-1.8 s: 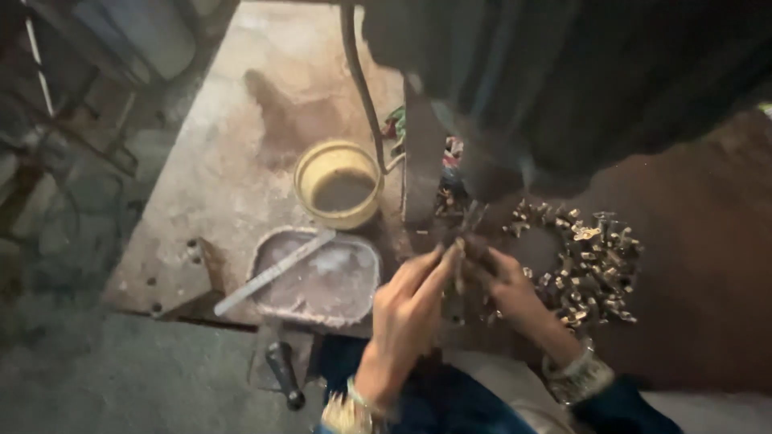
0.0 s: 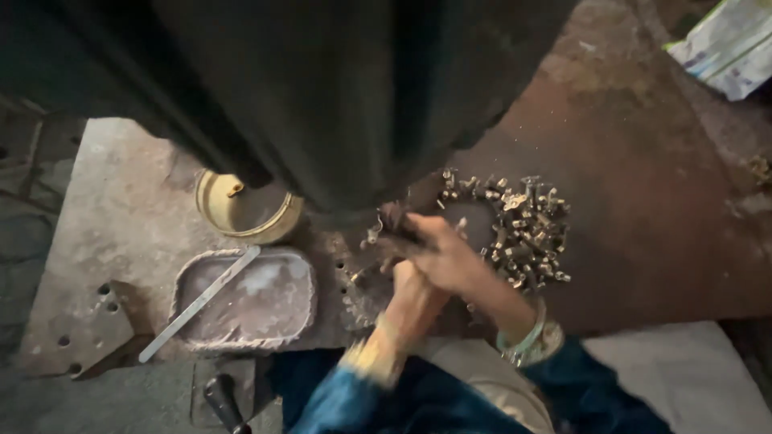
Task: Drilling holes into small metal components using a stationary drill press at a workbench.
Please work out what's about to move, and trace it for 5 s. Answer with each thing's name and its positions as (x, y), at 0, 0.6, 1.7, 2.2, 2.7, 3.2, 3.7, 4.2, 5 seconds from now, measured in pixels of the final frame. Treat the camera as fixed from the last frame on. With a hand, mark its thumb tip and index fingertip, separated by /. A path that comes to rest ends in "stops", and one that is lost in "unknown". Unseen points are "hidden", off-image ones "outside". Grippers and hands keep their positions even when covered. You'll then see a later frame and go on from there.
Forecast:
dark hand-held part holder: (393, 218) (396, 214) (403, 225) (406, 218) (408, 218) (405, 223) (411, 257) (392, 276) (400, 223)
small brass valve fitting: (373, 234) (377, 223) (383, 224) (386, 215) (383, 218) (383, 225) (389, 258) hidden hidden
small brass valve fitting: hidden hidden (372, 289) (372, 289) (372, 289) (372, 289) (372, 289) (374, 269) (377, 232)
small brass pin: hidden hidden (338, 320) (346, 289) (354, 257) (340, 299) hidden hidden hidden
left hand: (446, 241)/(407, 249) (438, 267)/(438, 253) (334, 334)/(332, 323) (374, 317)/(359, 313) (355, 285)/(347, 265) (345, 308)/(329, 282) (350, 283)/(352, 257) (303, 267)/(291, 247) (391, 284)/(381, 258)
right hand: (386, 246)/(377, 228) (393, 239)/(374, 222) (390, 236)/(380, 226) (391, 233)/(383, 220) (389, 233)/(380, 222) (388, 239)/(376, 227) (405, 277)/(388, 254) (418, 300)/(388, 283) (389, 246)/(379, 239)

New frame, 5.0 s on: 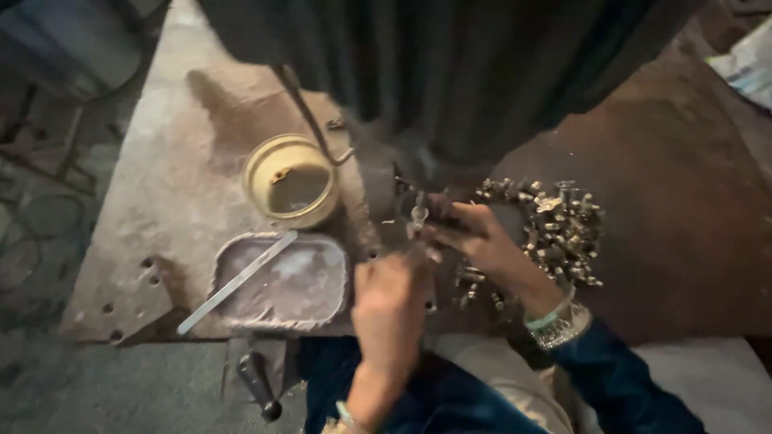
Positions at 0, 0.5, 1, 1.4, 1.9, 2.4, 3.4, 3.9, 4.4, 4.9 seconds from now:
small brass valve fitting: hidden (490, 175) (441, 339) (445, 281) (424, 284) (408, 286) stops
small brass pin: hidden hidden hidden hidden hidden hidden (389, 313) (389, 272) (377, 272) hidden
left hand: (427, 271)/(420, 244) (519, 208)/(519, 193) (445, 330)/(450, 315) (438, 318)/(448, 288) (440, 296)/(438, 285) (348, 320)/(351, 306) (388, 329)/(382, 322) (384, 292)/(378, 279) (381, 291)/(374, 268) (377, 267)/(351, 232)
right hand: (427, 233)/(417, 225) (427, 234)/(418, 213) (433, 230)/(415, 204) (428, 226)/(409, 212) (425, 227)/(410, 213) (431, 232)/(419, 219) (429, 227)/(418, 214) stops

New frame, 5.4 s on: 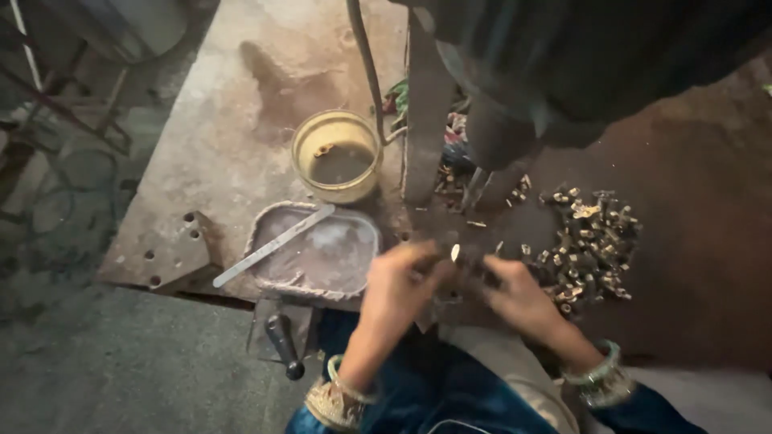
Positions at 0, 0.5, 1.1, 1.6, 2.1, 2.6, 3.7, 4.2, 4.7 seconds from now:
dark hand-held part holder: (478, 268) (477, 261) (494, 199) stops
small brass valve fitting: (448, 269) (453, 260) (470, 203) (465, 209) (466, 211) (466, 208) (467, 202) stops
small brass valve fitting: hidden hidden hidden (503, 309) (494, 321) hidden hidden hidden (435, 373)
left hand: (441, 270)/(433, 247) (447, 277)/(442, 256) (450, 275)/(457, 255) (499, 320)/(490, 304) (486, 325)/(481, 307) (467, 330)/(478, 307) (435, 388)/(437, 379) (427, 389)/(426, 380) (430, 371)/(433, 360)
right hand: (471, 291)/(462, 267) (464, 281)/(463, 256) (478, 223)/(469, 218) (477, 226)/(463, 217) (477, 224)/(461, 212) (474, 223)/(460, 212) (476, 217)/(462, 193) (476, 217)/(462, 196) (478, 216)/(466, 200)

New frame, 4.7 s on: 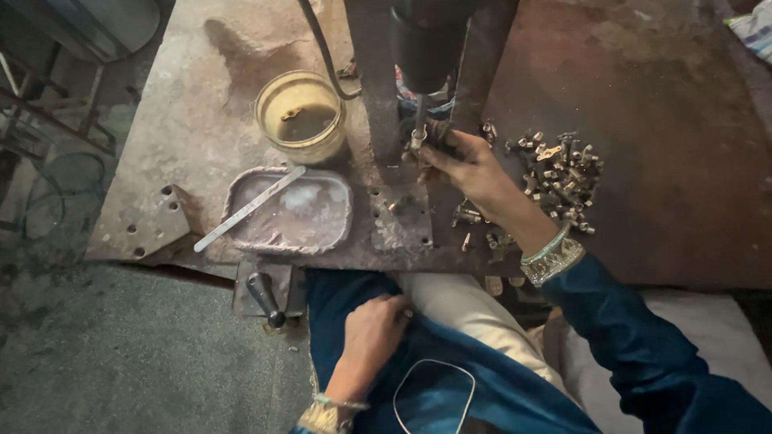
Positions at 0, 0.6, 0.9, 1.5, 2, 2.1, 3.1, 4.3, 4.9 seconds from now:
dark hand-held part holder: (439, 136) (440, 138) (440, 137) (438, 135) (437, 143) (435, 141) (444, 150) (447, 153) (443, 186)
small brass valve fitting: (417, 139) (418, 139) (420, 138) (418, 141) (417, 144) (415, 142) (424, 149) (424, 150) (418, 172)
small brass valve fitting: (407, 313) (400, 315) (388, 319) (349, 301) (408, 224) stops
small brass pin: hidden hidden hidden hidden hidden hidden (339, 228) (384, 202) hidden
left hand: (404, 315)/(407, 305) (407, 320)/(395, 305) (390, 331)/(387, 319) (351, 286)/(357, 285) (415, 235)/(405, 230) (430, 248)/(430, 241) (329, 232)/(330, 224) (390, 218)/(381, 199) (398, 197)/(413, 157)
right hand: (427, 153)/(416, 138) (426, 153)/(414, 134) (428, 152)/(416, 138) (426, 154)/(414, 135) (423, 159)/(413, 130) (421, 158)/(411, 131) (428, 162)/(418, 145) (428, 165)/(419, 154) (433, 197)/(424, 179)

